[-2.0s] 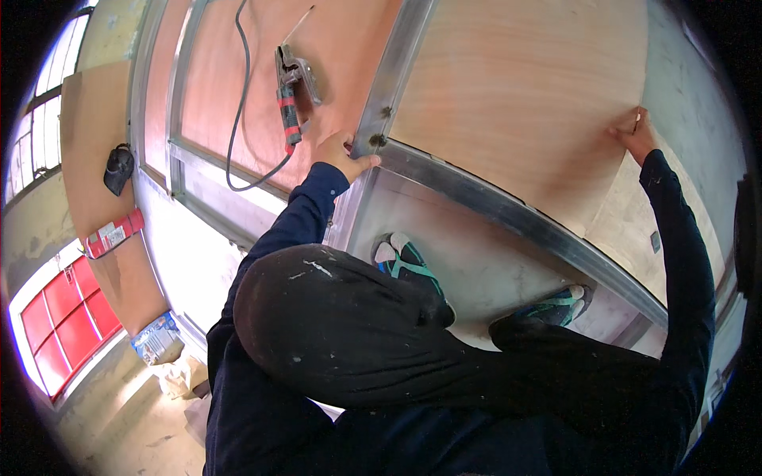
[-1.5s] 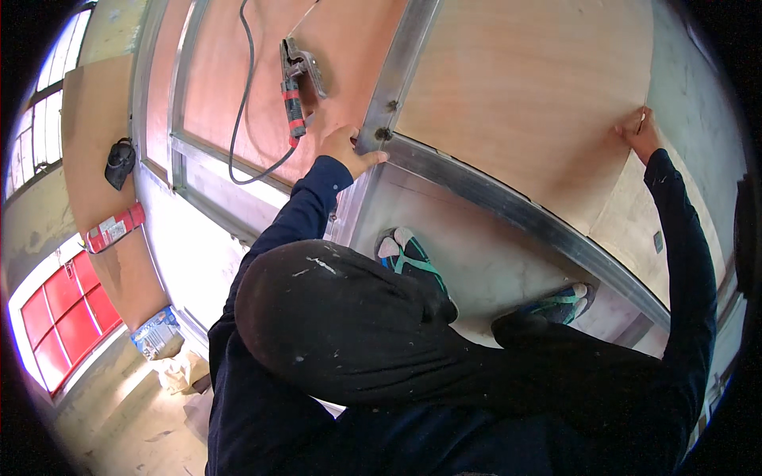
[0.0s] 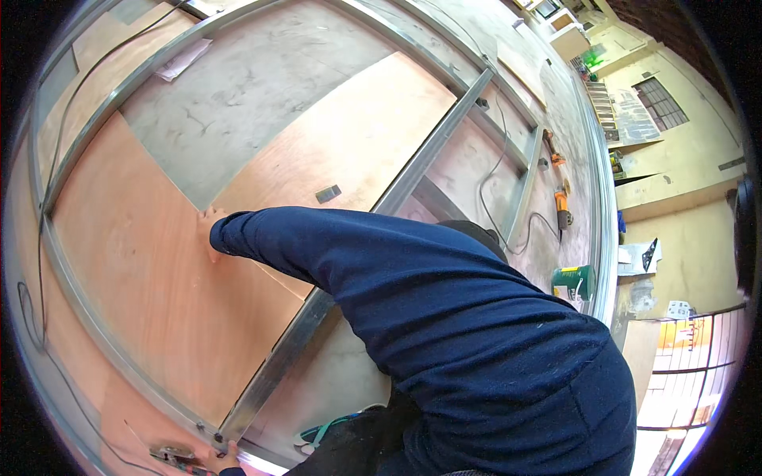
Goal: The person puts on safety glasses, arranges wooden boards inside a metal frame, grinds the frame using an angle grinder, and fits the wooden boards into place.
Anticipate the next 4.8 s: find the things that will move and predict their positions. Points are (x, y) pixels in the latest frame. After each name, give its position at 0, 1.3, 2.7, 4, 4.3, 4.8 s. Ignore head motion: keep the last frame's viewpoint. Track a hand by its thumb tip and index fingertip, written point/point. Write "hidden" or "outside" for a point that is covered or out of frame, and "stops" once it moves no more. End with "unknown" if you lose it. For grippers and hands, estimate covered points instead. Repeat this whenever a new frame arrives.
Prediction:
left hand: (228, 441)/(216, 447) (233, 425)/(226, 433) (224, 409)/(207, 428) (219, 419)/(212, 440) (189, 414)/(179, 427) (119, 354)/(103, 351)
right hand: (216, 256)/(209, 212) (249, 227)/(223, 193) (256, 184)/(238, 175) (261, 209)/(242, 164) (268, 192)/(248, 150) (262, 216)/(240, 167)

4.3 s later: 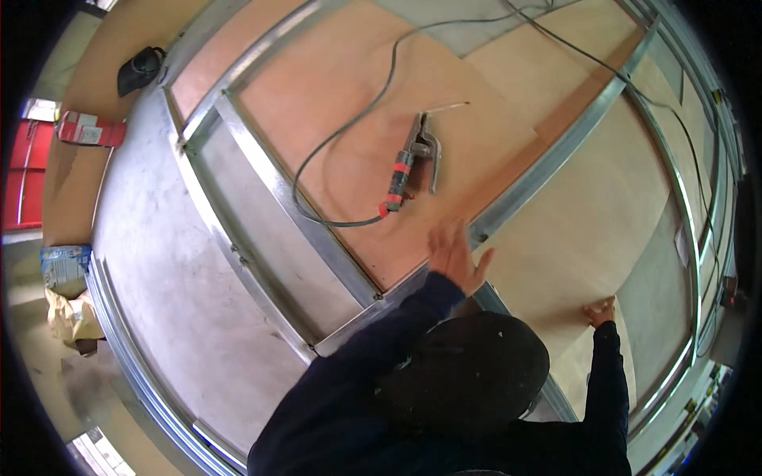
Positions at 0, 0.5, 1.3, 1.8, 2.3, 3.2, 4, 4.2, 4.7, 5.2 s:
square reddish plywood board: (363, 137) (363, 137) (367, 119) (373, 119) (367, 115) (360, 129) (372, 162) (378, 169) (367, 147) (378, 136)
left hand: (495, 244)/(469, 213) (514, 144)/(510, 116) (533, 144)/(527, 122) (531, 133)/(524, 116) (519, 113)/(525, 110) (519, 127)/(519, 115) (552, 133)/(543, 115) (546, 133)/(541, 127) (539, 146)/(533, 134) (537, 140)/(531, 135)

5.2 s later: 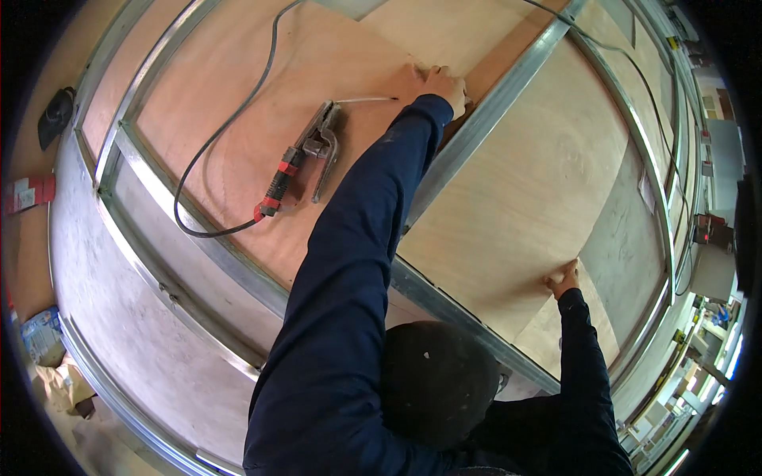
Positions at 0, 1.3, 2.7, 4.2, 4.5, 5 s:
square reddish plywood board: (274, 131) (278, 97) (285, 117) stops
left hand: (468, 99)/(461, 94) (450, 96)/(451, 93) (454, 103)/(452, 93) (423, 288)/(420, 270) (392, 299)/(387, 282) (363, 292)/(354, 279)
right hand: (545, 280)/(579, 258) (533, 279)/(574, 259) (526, 279)/(568, 261) (526, 264)/(564, 251) (523, 268)/(552, 245) (529, 262)/(545, 238)

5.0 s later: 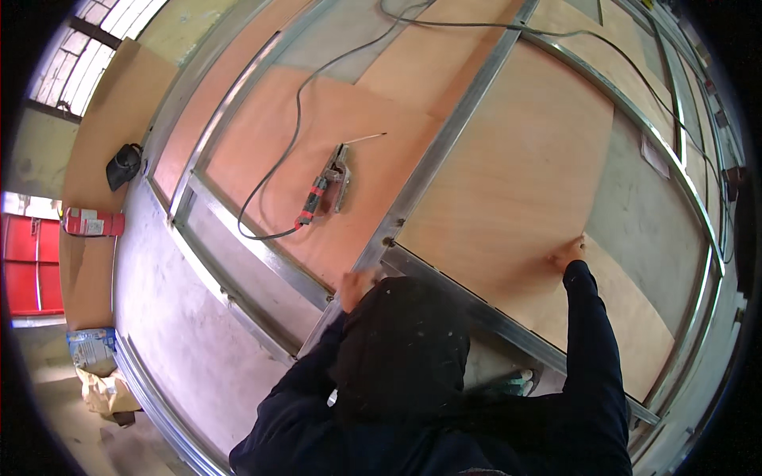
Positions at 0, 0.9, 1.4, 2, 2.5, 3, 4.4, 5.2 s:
red and black welding electrode holder: (324, 187) (351, 150) (630, 140) (650, 239) (651, 279) (625, 277) (622, 271) (622, 271)
small grey metal plate: hidden (598, 331) (598, 331) (598, 331) (598, 331) (598, 331) (488, 276) hidden
left hand: (381, 276)/(373, 265) (354, 169)/(341, 178) (561, 122)/(551, 89) (368, 194)/(361, 188) (417, 237)/(414, 233) (432, 277)/(432, 267) (453, 255)/(457, 261) (354, 140)/(359, 137)
right hand: (552, 258)/(564, 232) (544, 243)/(570, 227) (628, 129)/(612, 139) unknown

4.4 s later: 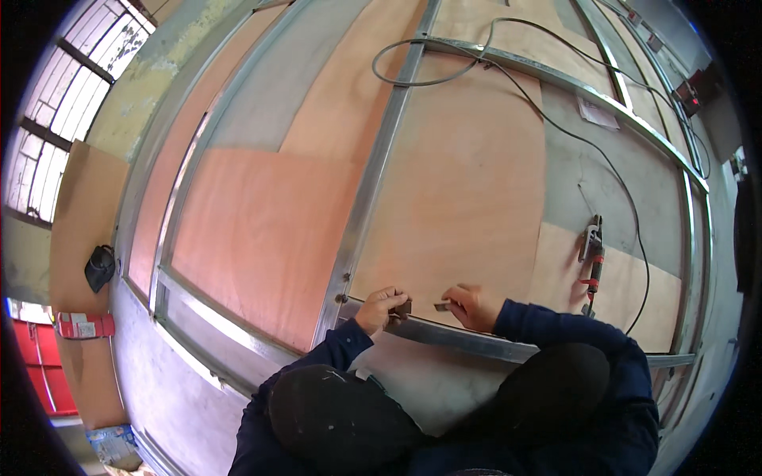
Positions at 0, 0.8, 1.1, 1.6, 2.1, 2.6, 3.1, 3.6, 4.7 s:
red and black welding electrode holder: (594, 256) (594, 256) (594, 256) (594, 256) (593, 237) (586, 236) (589, 234) (596, 171) outside
square reddish plywood board: (262, 238) (262, 238) (262, 238) (262, 238) (258, 223) (251, 222) (234, 221) (253, 207) (176, 296)
left hand: (403, 296)/(409, 299) (279, 212)/(284, 209) (265, 174)/(271, 172) (337, 168)/(339, 163) (337, 162)/(330, 164) (332, 162)/(310, 166) (293, 143)/(281, 144) (293, 128)/(287, 134) (156, 258)/(155, 283)
right hand: (454, 309)/(450, 303) (615, 243)/(619, 228) (625, 309)/(638, 306) (594, 295)/(605, 301) (589, 281)/(599, 282) (587, 275)/(594, 284) (587, 272)/(590, 283) (586, 240)/(591, 241) (674, 147)/(679, 147)

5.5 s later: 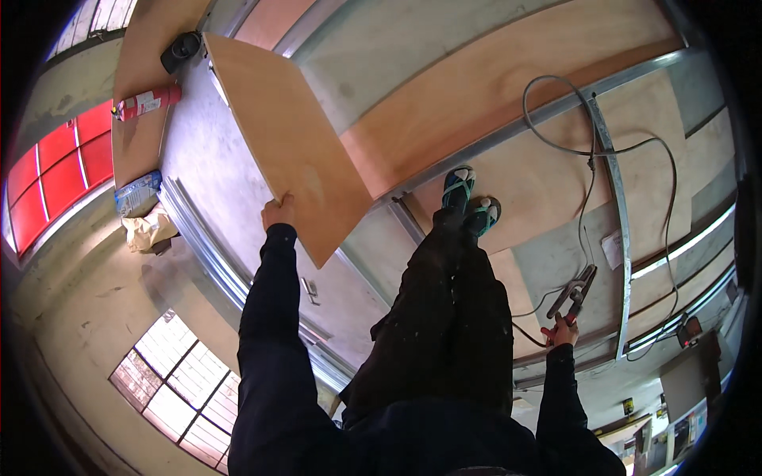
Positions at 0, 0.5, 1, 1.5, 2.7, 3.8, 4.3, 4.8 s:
red and black welding electrode holder: (574, 300) (618, 337) (632, 371) (707, 328) hidden hidden hidden hidden
square reddish plywood board: (286, 143) (365, 136) (469, 22) outside hidden (573, 10) outside outside
left hand: (284, 195)/(279, 205) (311, 173)/(314, 171) outside unknown
right hand: (557, 313)/(560, 318) (593, 345)/(595, 350) (606, 369)/(606, 373) (683, 333)/(682, 339) unknown

